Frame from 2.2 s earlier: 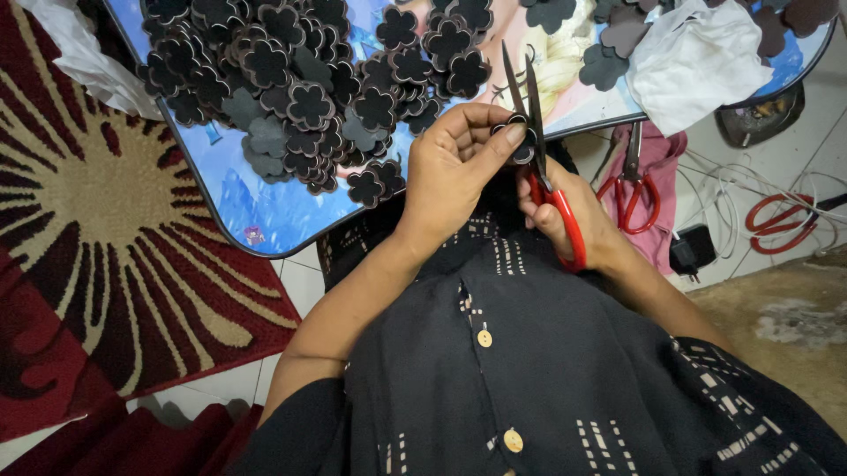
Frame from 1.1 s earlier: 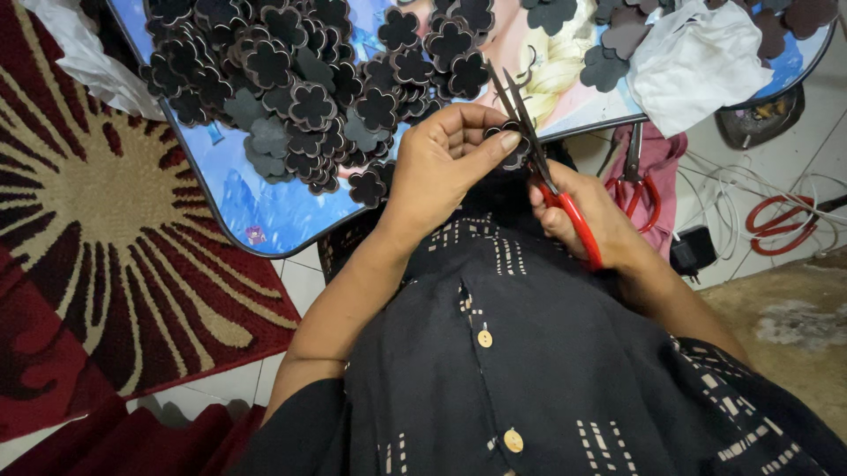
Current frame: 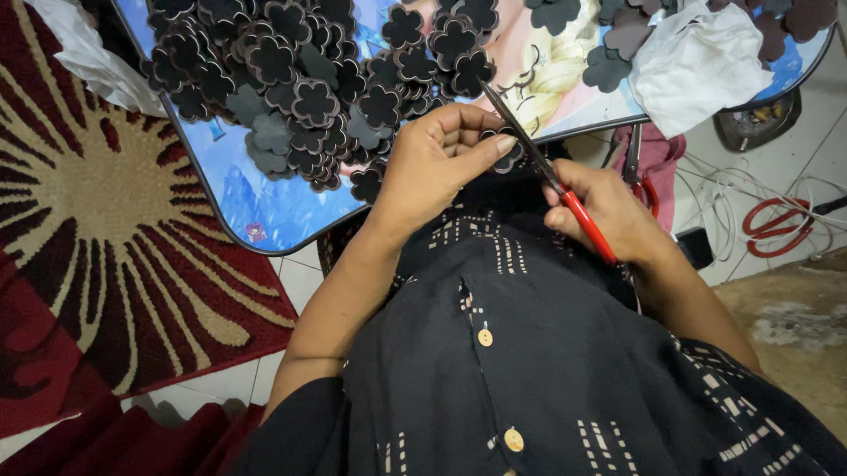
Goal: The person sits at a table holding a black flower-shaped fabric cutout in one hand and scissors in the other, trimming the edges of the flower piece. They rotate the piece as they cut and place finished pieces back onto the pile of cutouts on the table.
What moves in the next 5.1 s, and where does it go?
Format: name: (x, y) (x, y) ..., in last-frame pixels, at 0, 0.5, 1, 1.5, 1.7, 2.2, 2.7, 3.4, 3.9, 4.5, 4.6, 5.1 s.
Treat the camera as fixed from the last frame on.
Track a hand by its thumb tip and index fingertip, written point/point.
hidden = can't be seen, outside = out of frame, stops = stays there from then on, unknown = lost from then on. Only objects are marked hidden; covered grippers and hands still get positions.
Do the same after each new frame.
red-handled scissors: (547, 172) (553, 156) (541, 157) (541, 154) (540, 153) (539, 151) (541, 151) (536, 157) (532, 161) stops
black flower-shaped cutout: (503, 149) (481, 105) (477, 108) (470, 99) (465, 95) (470, 97) (474, 97) (474, 114) (476, 111) (486, 111) stops
left hand: (505, 143)/(502, 126) (484, 117)/(471, 74) (474, 110)/(470, 89) (447, 93)/(454, 83) (424, 90)/(448, 83) (415, 83)/(452, 81) (460, 97)/(457, 79) (478, 110)/(475, 87) (477, 120)/(463, 75) (489, 124)/(479, 99) stops
right hand: (542, 220)/(561, 206) (553, 200)/(537, 190) (542, 203)/(525, 190) (541, 192)/(521, 186) (539, 186)/(522, 186) (539, 182)/(521, 186) (538, 181)/(523, 185) (535, 198)/(517, 187) (527, 205)/(513, 185) (527, 215)/(514, 188) (527, 212)/(515, 192) (526, 213)/(521, 198)

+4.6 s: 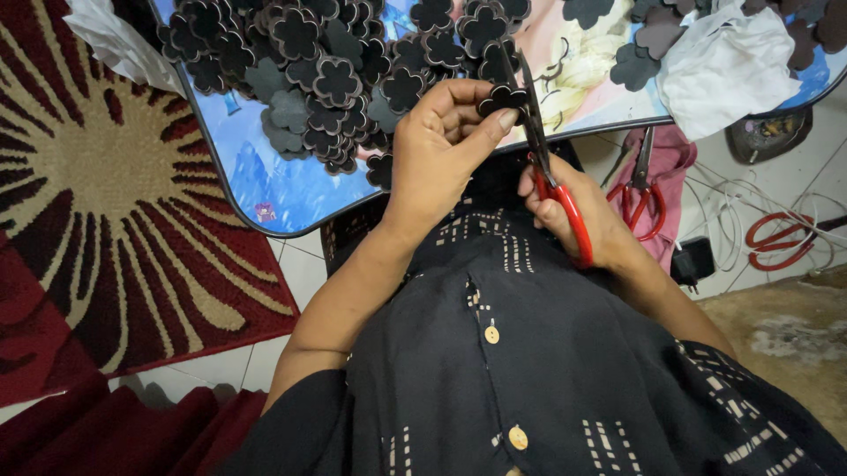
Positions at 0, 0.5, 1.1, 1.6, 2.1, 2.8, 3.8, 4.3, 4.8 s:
red-handled scissors: (544, 161) (542, 161) (541, 160) (541, 160) (541, 163) (547, 162) (551, 160) (564, 147) (568, 143)
black flower-shaped cutout: (504, 106) (501, 107) (500, 106) (497, 102) (497, 104) (517, 126) (520, 127) (509, 93) (501, 26)
left hand: (506, 119)/(497, 94) (505, 119)/(496, 97) (505, 120)/(495, 95) (500, 113)/(489, 91) (498, 110)/(488, 90) (522, 128)/(519, 112) (523, 132)/(519, 121) (511, 96)/(509, 70) outside
right hand: (539, 210)/(525, 190) (538, 211)/(531, 197) (539, 211)/(535, 198) (540, 210)/(541, 201) (540, 214)/(523, 193) (552, 209)/(522, 170) (551, 209)/(532, 191) (568, 182)/(534, 183) (574, 178)/(540, 182)

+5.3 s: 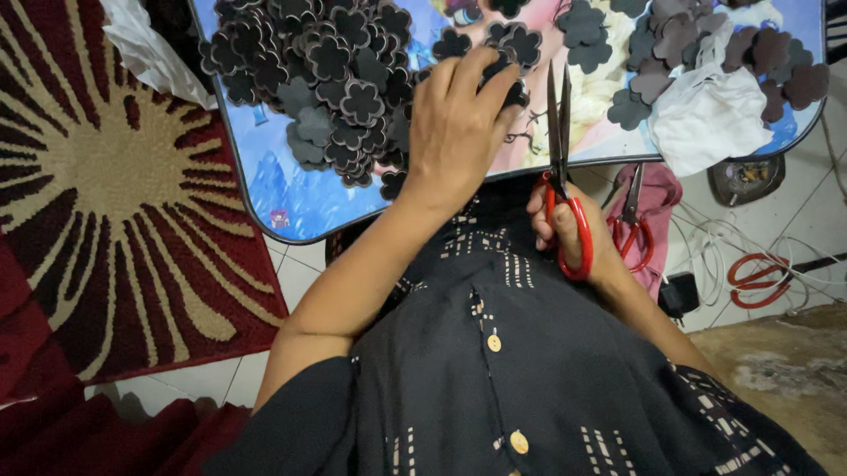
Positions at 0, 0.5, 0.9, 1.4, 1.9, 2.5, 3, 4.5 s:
red-handled scissors: (559, 175) (554, 178) (550, 188) stops
black flower-shaped cutout: (507, 90) (510, 111) (524, 143) (527, 156) (531, 159) (522, 156) (519, 152) (515, 136)
left hand: (512, 113)/(513, 69) (518, 122)/(508, 89) (519, 149)/(523, 119) (523, 161)/(526, 135) (529, 165)/(531, 139) (522, 161)/(525, 128) (517, 159)/(519, 124) (520, 150)/(500, 93)
right hand: (561, 208)/(535, 208) (549, 215)/(530, 209) (547, 237)/(523, 207) stops

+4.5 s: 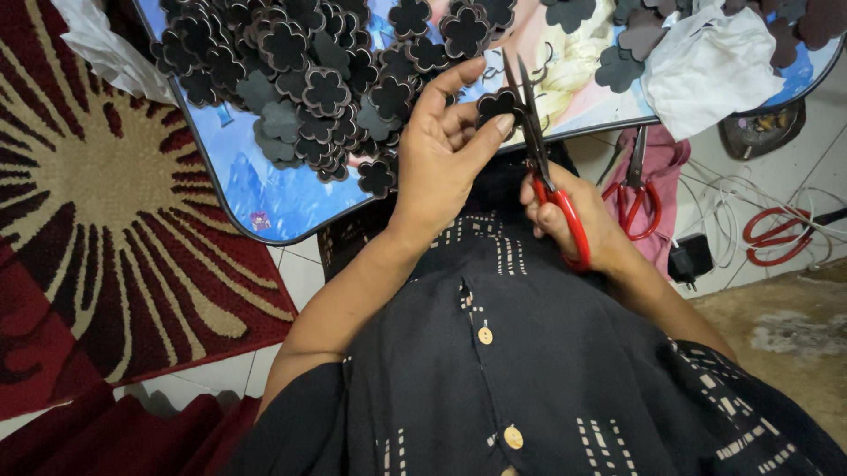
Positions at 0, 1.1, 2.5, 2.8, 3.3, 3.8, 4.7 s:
black flower-shaped cutout: (500, 111) (506, 123) (499, 115) (503, 125) (520, 137) (522, 139) (514, 133)
left hand: (508, 125)/(482, 64) (509, 138)/(488, 73) (497, 125)/(476, 68) (507, 129)/(495, 92) (520, 140)/(514, 122) (522, 144)/(514, 124) (517, 136)/(519, 115)
right hand: (542, 211)/(527, 199) (544, 216)/(530, 196) (537, 215)/(537, 209) (539, 215)/(521, 197) (554, 221)/(510, 186) (553, 216)/(517, 190) (548, 219)/(513, 172)

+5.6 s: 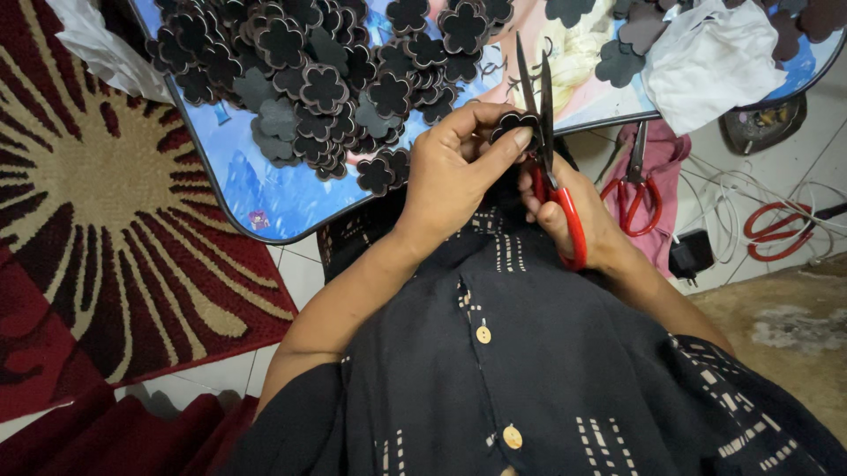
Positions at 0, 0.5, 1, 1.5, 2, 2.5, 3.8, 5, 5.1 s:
black flower-shaped cutout: (516, 134) (512, 133) (504, 129) (504, 129) (503, 129) (503, 127) (495, 120) (490, 115) (490, 114)
left hand: (521, 137)/(520, 114) (516, 137)/(513, 116) (509, 133)/(507, 108) (509, 134)/(505, 112) (509, 135)/(507, 110) (510, 134)/(506, 111) (498, 126)/(493, 101) (488, 115)/(475, 94) (488, 114)/(475, 92)
right hand: (547, 211)/(515, 167) (546, 213)/(530, 190) (546, 216)/(533, 197) (550, 217)/(528, 191) (549, 217)/(531, 194) (543, 214)/(531, 190) (546, 217)/(544, 204) (540, 220)/(550, 208) (539, 218)/(550, 210)

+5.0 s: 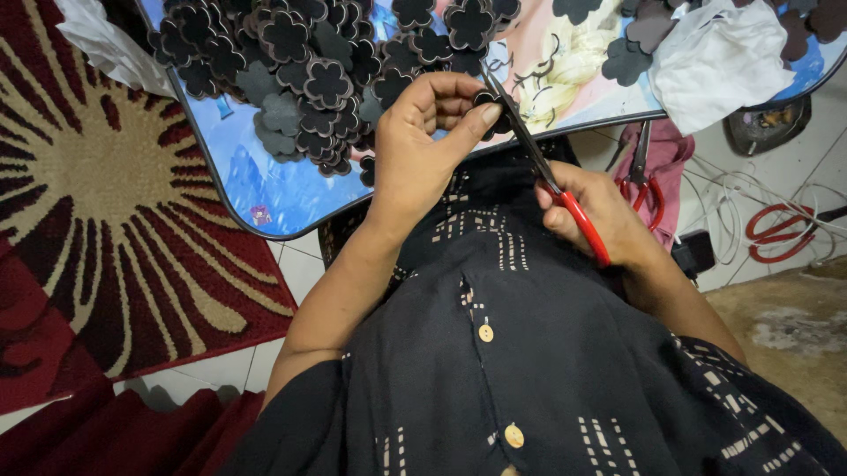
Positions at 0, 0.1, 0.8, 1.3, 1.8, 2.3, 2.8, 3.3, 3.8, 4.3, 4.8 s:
red-handled scissors: (541, 167) (541, 166) (544, 163) (547, 159) (549, 161) (549, 160) (563, 151) (569, 138) (563, 144) (558, 153) (559, 154)
black flower-shaped cutout: (494, 112) (493, 112) (502, 115) (516, 128) (516, 132) (516, 132) (502, 115) (515, 69) (514, 82) (527, 113) (528, 119)
left hand: (491, 113)/(479, 91) (491, 111)/(479, 89) (498, 117)/(489, 98) (516, 133)/(512, 104) (518, 134)/(516, 109) (517, 132)/(515, 108) (506, 120)/(508, 90) (527, 83)/(515, 24) (520, 86)/(524, 54) (533, 119)/(528, 80) (534, 124)/(528, 87)
right hand: (542, 218)/(552, 207) (541, 217)/(551, 209) (550, 214)/(524, 188) (546, 211)/(523, 180) (547, 214)/(526, 159) (545, 209)/(532, 185) (555, 199)/(553, 188) (565, 185)/(546, 177) (560, 197)/(535, 174) (559, 208)/(529, 167) (556, 206)/(538, 175)

